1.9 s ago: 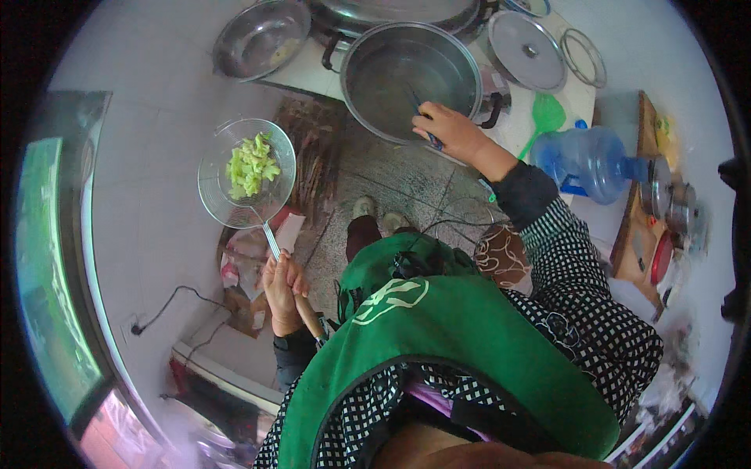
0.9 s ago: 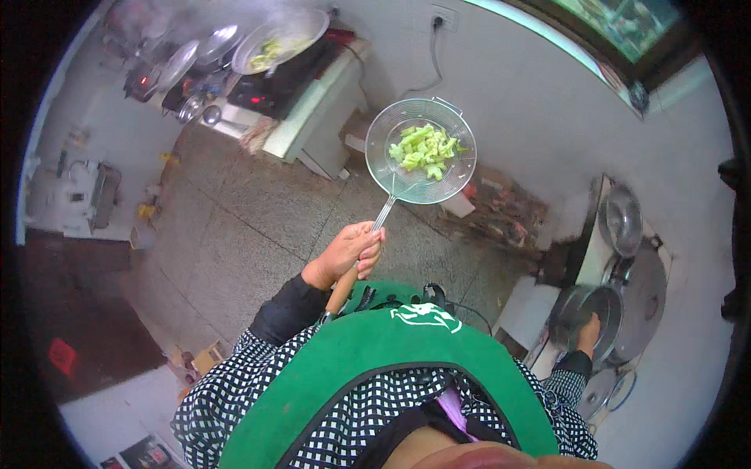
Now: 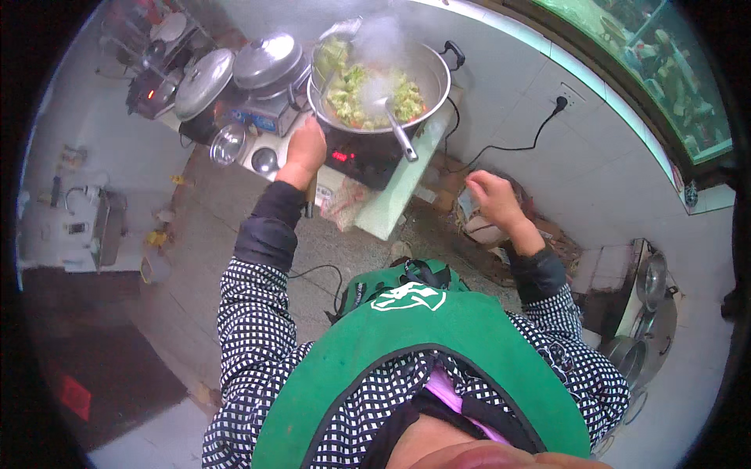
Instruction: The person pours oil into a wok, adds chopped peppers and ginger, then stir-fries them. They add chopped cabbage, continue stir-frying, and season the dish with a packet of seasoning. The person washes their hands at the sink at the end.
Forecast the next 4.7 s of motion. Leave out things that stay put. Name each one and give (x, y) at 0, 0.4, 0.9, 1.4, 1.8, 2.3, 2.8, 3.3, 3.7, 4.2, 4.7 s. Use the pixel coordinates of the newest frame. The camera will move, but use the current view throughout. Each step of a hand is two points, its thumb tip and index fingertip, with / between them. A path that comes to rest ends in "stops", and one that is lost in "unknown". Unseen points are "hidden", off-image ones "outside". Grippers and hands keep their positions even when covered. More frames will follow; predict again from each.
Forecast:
wire skimmer with wooden handle: (333, 61) (315, 58) (367, 60) (301, 31) (268, 36) (274, 53) (264, 54) (259, 58) (256, 60) (261, 59) (268, 59)
batch of chopped cabbage: (332, 59) (375, 97) (375, 97) (375, 97) hidden hidden hidden hidden hidden hidden hidden
metal wok with black handles: (379, 84) (379, 84) (379, 84) (416, 96) (410, 91) (402, 106) (401, 101) (401, 104) (398, 105) (397, 102) (402, 100)
long metal spatula: (397, 127) (419, 146) (425, 142) (508, 106) (452, 105) (448, 111) (438, 108) (482, 116) (413, 141) (436, 110) (444, 104)
left hand: (316, 126)/(314, 126) (311, 142)/(312, 152) (325, 144)/(322, 142) (320, 120)/(301, 125) (316, 109)/(299, 113) (319, 127)/(302, 129) (314, 127)/(298, 128) (314, 126)/(301, 129) (313, 127)/(298, 131) (317, 125)/(303, 129) (320, 125)/(309, 128)
right hand: (469, 185)/(470, 181) (431, 193)/(433, 169) (475, 178)/(467, 163) (516, 122)/(513, 108) (501, 139)/(480, 114) (480, 148)/(480, 138) (446, 118)/(447, 126) (513, 139)/(517, 148) (412, 140)/(406, 149) (475, 155)/(464, 127) (473, 130)/(464, 108)

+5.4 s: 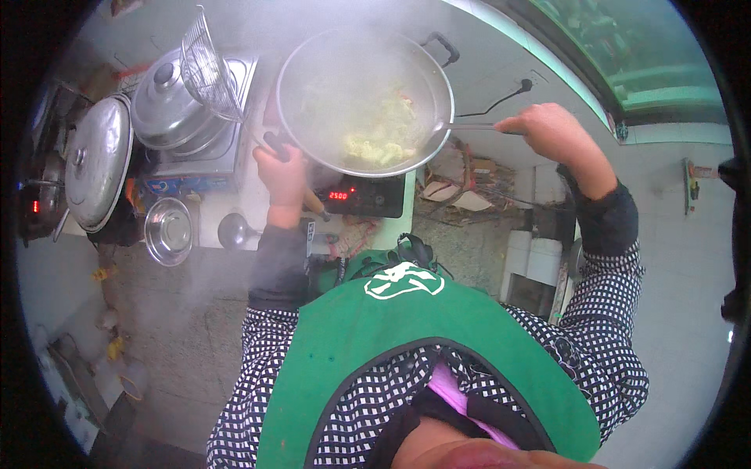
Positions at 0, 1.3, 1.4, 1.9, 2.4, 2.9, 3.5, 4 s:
long metal spatula: (469, 125) (404, 132) (399, 129) (446, 113) (378, 133) (360, 148) (427, 158) (408, 102)
right hand: (527, 129)/(496, 121) (420, 143)/(411, 142) (408, 138)/(400, 138) (482, 137)/(475, 129) (386, 136)/(376, 142) (369, 141)/(353, 152) (445, 158)/(446, 170) (447, 135)/(441, 120)

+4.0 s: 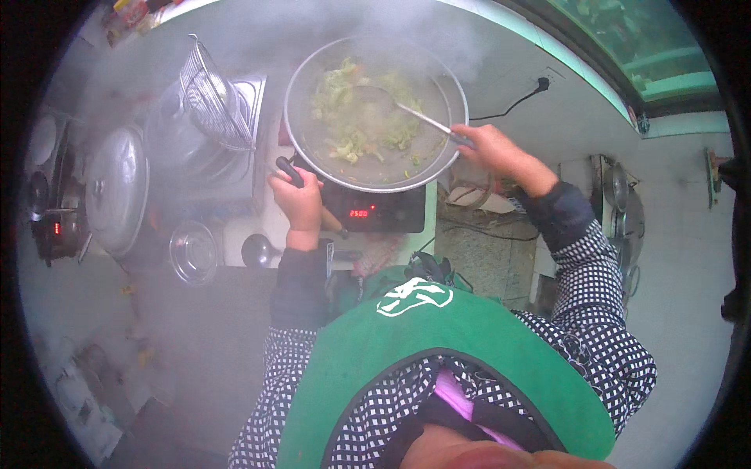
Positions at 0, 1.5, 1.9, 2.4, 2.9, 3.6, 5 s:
long metal spatula: (420, 116) (403, 97) (461, 98) (473, 98) (404, 169) (390, 172) (449, 74)
right hand: (461, 147)/(453, 132) (425, 112)/(419, 114) (497, 122)/(493, 121) (499, 113)/(498, 116) (414, 180)/(432, 195) (403, 164)/(409, 177) (473, 102)/(476, 95)

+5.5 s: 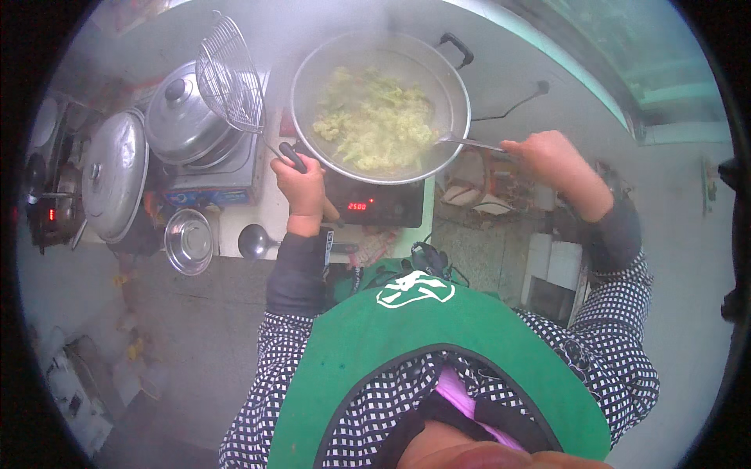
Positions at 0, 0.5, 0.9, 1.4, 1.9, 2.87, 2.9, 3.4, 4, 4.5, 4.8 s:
wire skimmer with wooden handle: (231, 80) (228, 76) (231, 76) (228, 75) (228, 76) (231, 73) (230, 74) (234, 71) (245, 69) (271, 49) (206, 92)
metal wok with black handles: (380, 107) (379, 104) (382, 105) (380, 103) (380, 99) (378, 96) (378, 96) (377, 90) (365, 90) (347, 83) (339, 53)
long metal spatula: (469, 143) (410, 78) (452, 118) (440, 111) (427, 111) (465, 107) (472, 113) (445, 85) (418, 117) (407, 113) (393, 78)
left hand: (305, 153)/(292, 160) (306, 153)/(295, 160) (305, 151)/(294, 159) (305, 151)/(293, 159) (305, 154)/(295, 161) (304, 147)/(292, 152) (304, 146)/(293, 151) (310, 143)/(297, 149) (308, 134)/(299, 142) (298, 131)/(299, 134) (287, 151)/(301, 145)
right hand: (516, 165)/(506, 148) (457, 110)/(443, 92) (514, 136)/(487, 116) (477, 135)/(473, 128) (450, 126)/(453, 137) (534, 132)/(512, 112) (544, 138)/(524, 116) (488, 113)/(483, 101) (489, 156)/(477, 134) (441, 145)/(443, 125) (431, 156)/(430, 142)

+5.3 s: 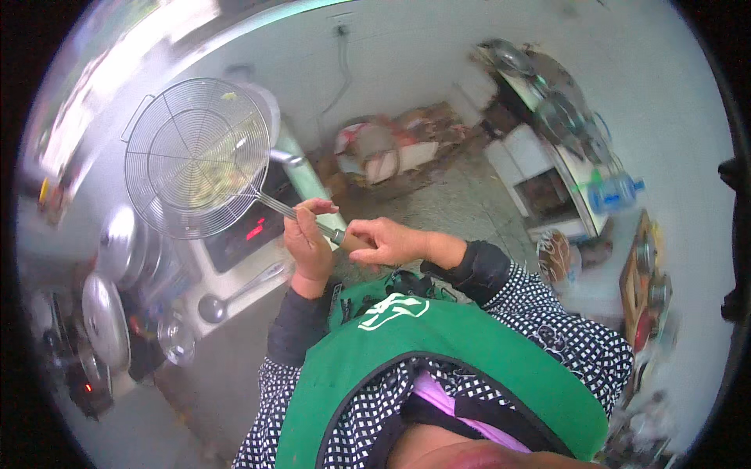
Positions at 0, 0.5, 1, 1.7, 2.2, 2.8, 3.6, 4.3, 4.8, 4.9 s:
wire skimmer with wooden handle: (202, 162) (418, 89) (513, 93) (520, 109) hidden hidden hidden hidden hidden hidden
orange and blue seasoning packet: (140, 311) (140, 311) (140, 311) (140, 311) (140, 311) (140, 311) (140, 311) (98, 344) (92, 349) (97, 345)
pink patterned rag: (337, 302) (337, 302) (337, 302) (337, 302) (337, 302) (337, 302) (205, 293) (176, 290) (185, 289) (185, 289)
left hand: (301, 209)/(321, 205) (351, 200)/(349, 195) (335, 235)/(332, 233) (371, 244)/(370, 246) (358, 245)/(353, 246) (270, 327)/(275, 329) (177, 358)/(175, 359) (120, 336)/(118, 337) (111, 351)/(107, 350) (110, 351)/(106, 348)
right hand: (353, 259)/(353, 250) (440, 202)/(445, 203) (511, 153)/(519, 148) (510, 148)/(517, 144) (498, 126)/(503, 126) (281, 189)/(280, 190) (223, 274)/(217, 271) (183, 305)/(183, 300) (129, 336)/(113, 323) (121, 337)/(103, 321)

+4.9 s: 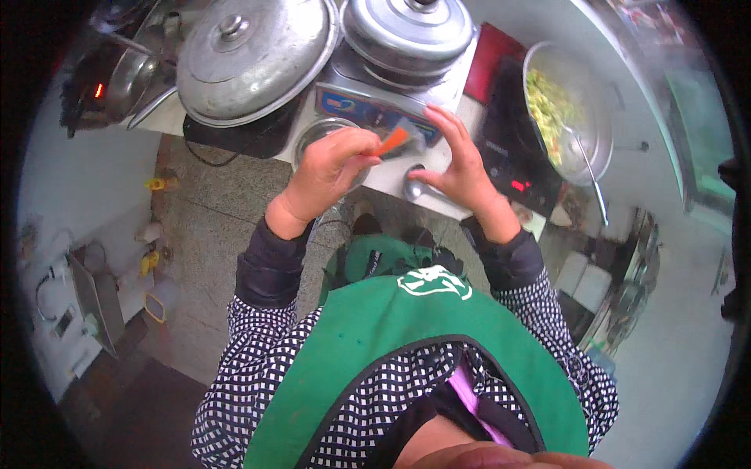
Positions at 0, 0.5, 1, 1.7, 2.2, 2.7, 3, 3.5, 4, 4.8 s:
orange and blue seasoning packet: (397, 141) (521, 202) (546, 258) (458, 207) (493, 174) (571, 187) (578, 193) (580, 181) (573, 181) (566, 177)
left hand: (373, 161)/(372, 149) (474, 247)/(470, 192) (517, 233)/(517, 232) (411, 208)/(410, 203) (445, 165)/(439, 152) (554, 183)/(541, 145) (561, 202)/(559, 185) (564, 187)/(565, 178) (557, 182)/(559, 174) (560, 181)/(560, 179)
right hand: (416, 171)/(428, 117) (503, 208)/(503, 191) (530, 246)/(542, 233) (459, 192)/(455, 187) (471, 192)/(467, 173) (547, 208)/(547, 192) (558, 214)/(557, 197) (569, 191)/(567, 174) (591, 169)/(594, 167) (559, 176)/(553, 169)

